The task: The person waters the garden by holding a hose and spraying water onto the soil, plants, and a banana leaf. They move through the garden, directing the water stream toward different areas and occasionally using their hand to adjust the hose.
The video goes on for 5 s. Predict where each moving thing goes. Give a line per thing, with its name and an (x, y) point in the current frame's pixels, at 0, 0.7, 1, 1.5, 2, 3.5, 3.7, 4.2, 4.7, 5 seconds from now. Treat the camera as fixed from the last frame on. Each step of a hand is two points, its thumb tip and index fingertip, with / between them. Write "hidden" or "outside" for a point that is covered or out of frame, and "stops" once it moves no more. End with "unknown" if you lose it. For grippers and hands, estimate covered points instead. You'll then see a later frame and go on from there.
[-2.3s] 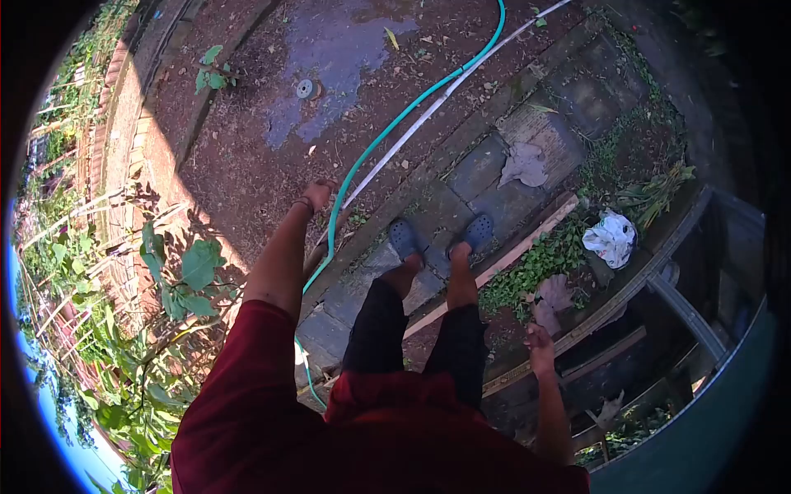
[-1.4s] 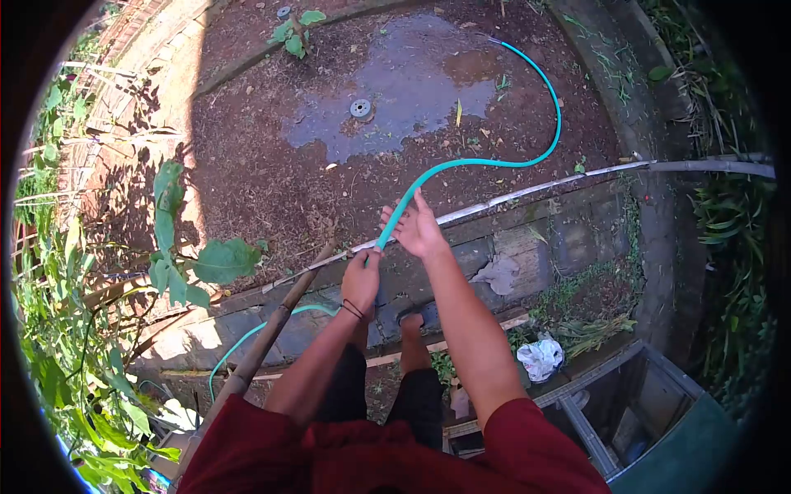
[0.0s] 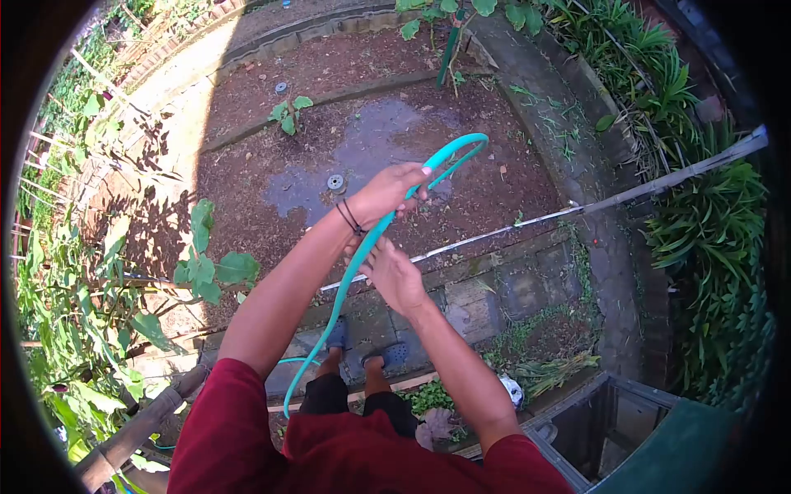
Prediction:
green garden hose: (366, 245) (421, 293) (364, 284) (327, 232) (433, 211) (503, 250) (505, 258) (522, 286) (531, 294) (515, 308)
left hand: (433, 171)/(439, 182) (385, 353)/(388, 342) (334, 247)/(357, 257) (343, 123)/(368, 132) (431, 220)/(458, 236) (470, 190)/(471, 194) (429, 143)/(429, 133) (384, 161)/(380, 159) (335, 313)/(337, 314) (332, 362)/(334, 361)
right hand: (381, 243)/(359, 230) (476, 156)/(468, 167) (425, 159)/(413, 169) (382, 196)/(348, 208) (414, 90)/(413, 97) (472, 118)/(458, 108) (447, 150)/(431, 134) (529, 155)/(522, 147) (542, 173)/(535, 168) (547, 184)/(542, 180)

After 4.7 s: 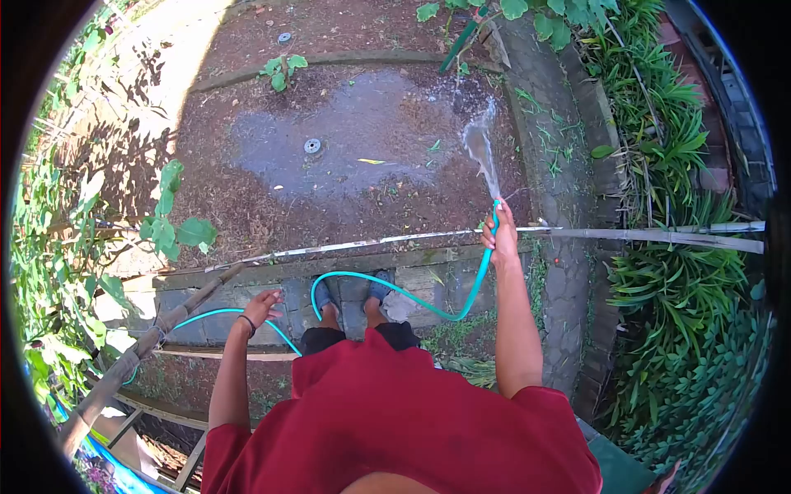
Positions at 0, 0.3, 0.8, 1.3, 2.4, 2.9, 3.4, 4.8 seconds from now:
green garden hose: (457, 317) (442, 323) (438, 316) (438, 315) (386, 302) (390, 307) (399, 311) (409, 311)
left hand: (277, 292)/(280, 291) (271, 331)/(274, 329) (283, 344)/(285, 344) (287, 324)/(289, 321) (307, 183)/(318, 182) (312, 202)/(321, 199) (290, 197)/(300, 194) (269, 335)/(274, 337)
right hand: (501, 207)/(497, 198) (505, 216)/(503, 210) (495, 212)/(493, 205) (498, 213)/(495, 207) (328, 191)/(325, 188) (330, 197)/(328, 194) (342, 202)/(339, 199) (374, 212)/(370, 209)

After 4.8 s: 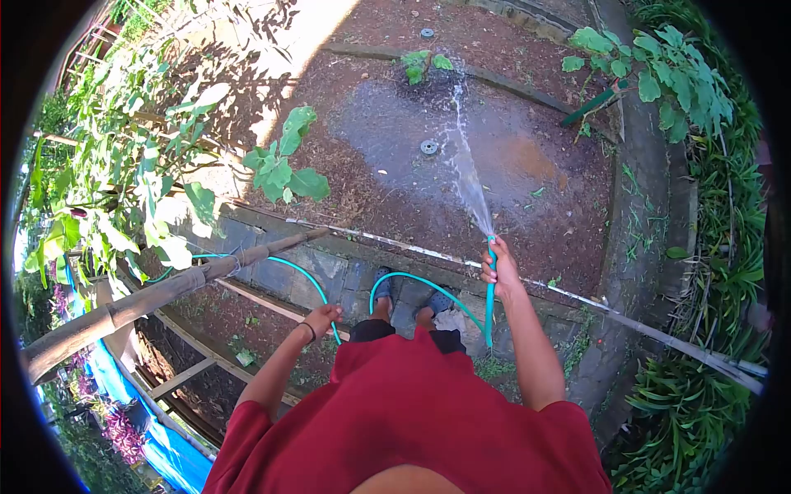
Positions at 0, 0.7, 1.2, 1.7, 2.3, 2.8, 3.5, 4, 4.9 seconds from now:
green garden hose: (487, 340) (487, 349) (485, 318) (484, 317) (485, 315) (486, 315) (475, 311) stops
left hand: (340, 309)/(342, 312) (334, 322)/(336, 324) stops
right hand: (494, 241)/(490, 236) (489, 256)/(485, 252) (443, 230)/(436, 226) (438, 230)/(432, 225) (440, 227)/(433, 222) (438, 226)/(432, 222) (474, 195)/(468, 189) (475, 203)/(469, 197) (454, 199)/(446, 194)

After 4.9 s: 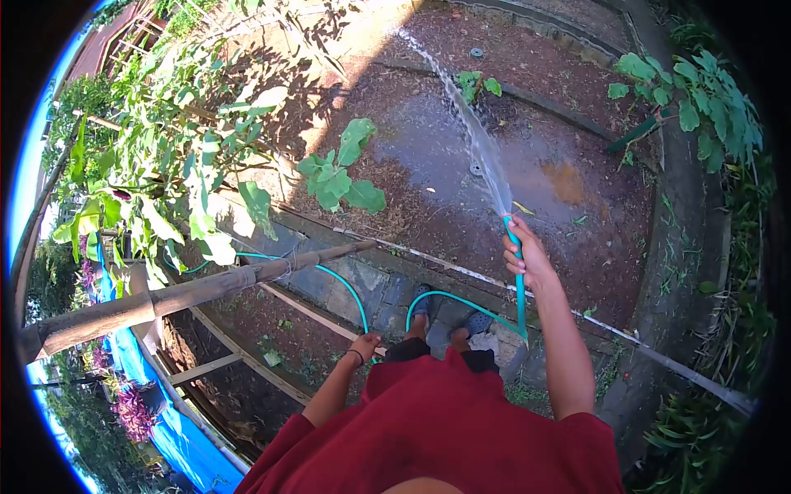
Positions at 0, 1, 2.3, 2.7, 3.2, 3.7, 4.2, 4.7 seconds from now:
left hand: (380, 335)/(380, 338) (381, 335)/(381, 338) (379, 336)/(379, 339) (379, 335)/(380, 338) (378, 338)/(380, 341) (376, 341)/(377, 343) (376, 344)/(378, 348) (382, 351)/(384, 353)
right hand: (513, 224)/(505, 219) (518, 219)/(509, 213) (506, 221)/(496, 216) (504, 227)/(495, 222) (499, 224)/(490, 219) (486, 233)/(477, 229) (494, 248)/(487, 244) (501, 220)/(493, 213)

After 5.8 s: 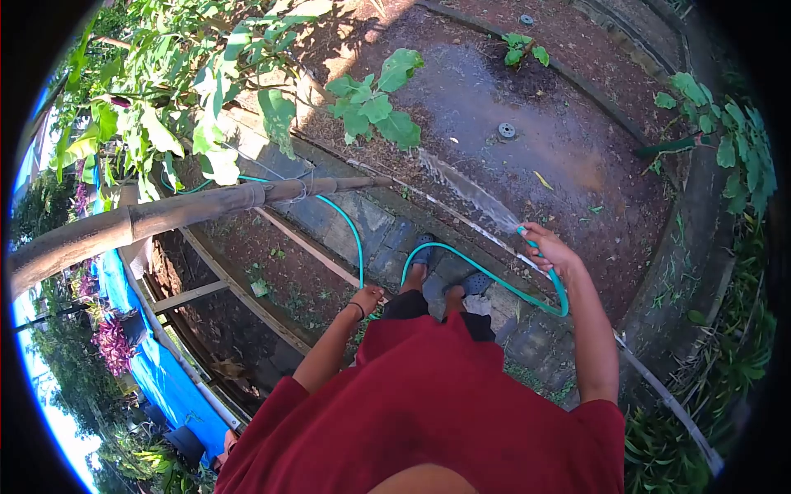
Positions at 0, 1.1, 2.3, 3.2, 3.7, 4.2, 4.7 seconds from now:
green garden hose: (544, 306) (535, 294) (540, 288) (529, 289) (530, 291) stops
left hand: (382, 290)/(382, 292) (385, 290)/(383, 296) (382, 290)/(381, 294) (379, 291)/(380, 294) (382, 290)/(381, 294) (384, 288)/(382, 292) (404, 257)/(406, 259)
right hand: (525, 233)/(519, 229) (520, 227)/(515, 225) (547, 218)/(543, 217) (520, 218)/(513, 217) (528, 218)/(522, 215) (540, 222)/(534, 219) (537, 219)/(526, 212)

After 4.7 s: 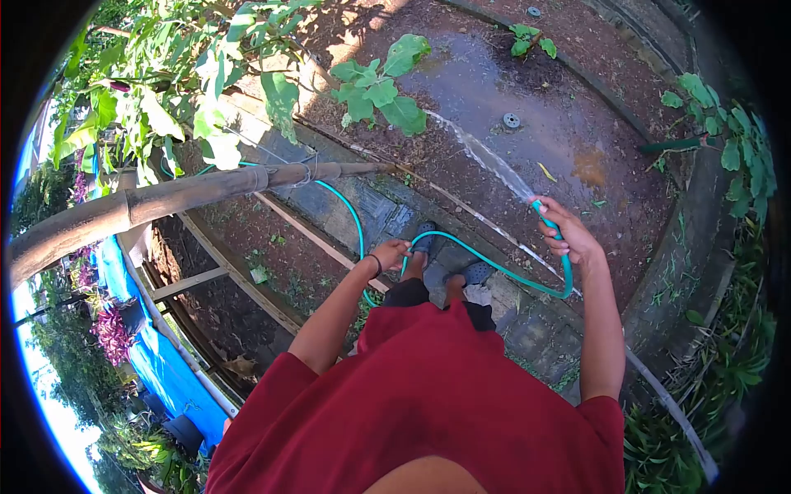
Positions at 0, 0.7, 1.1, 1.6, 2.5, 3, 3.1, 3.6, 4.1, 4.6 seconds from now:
green garden hose: (538, 287) (529, 297) (543, 287) (556, 285) (563, 285) (544, 286) (539, 286) (507, 305) (514, 303) (543, 299)
left hand: (407, 244)/(409, 246) (487, 126)/(490, 125) (440, 159)/(443, 159) (456, 186)/(460, 183) (480, 216)/(483, 221) (534, 218)/(533, 221) (560, 222)/(561, 223) (578, 249)/(559, 278) (590, 260)/(566, 287) (605, 253)/(584, 280)
right hand: (544, 210)/(533, 202) (527, 192)/(518, 182) (525, 197)/(520, 195) (554, 196)/(549, 195) (564, 214)/(557, 212) (573, 191)/(562, 180) (577, 179)/(566, 167) (608, 149)/(601, 149) (610, 160)/(603, 162) (638, 158)/(629, 163)

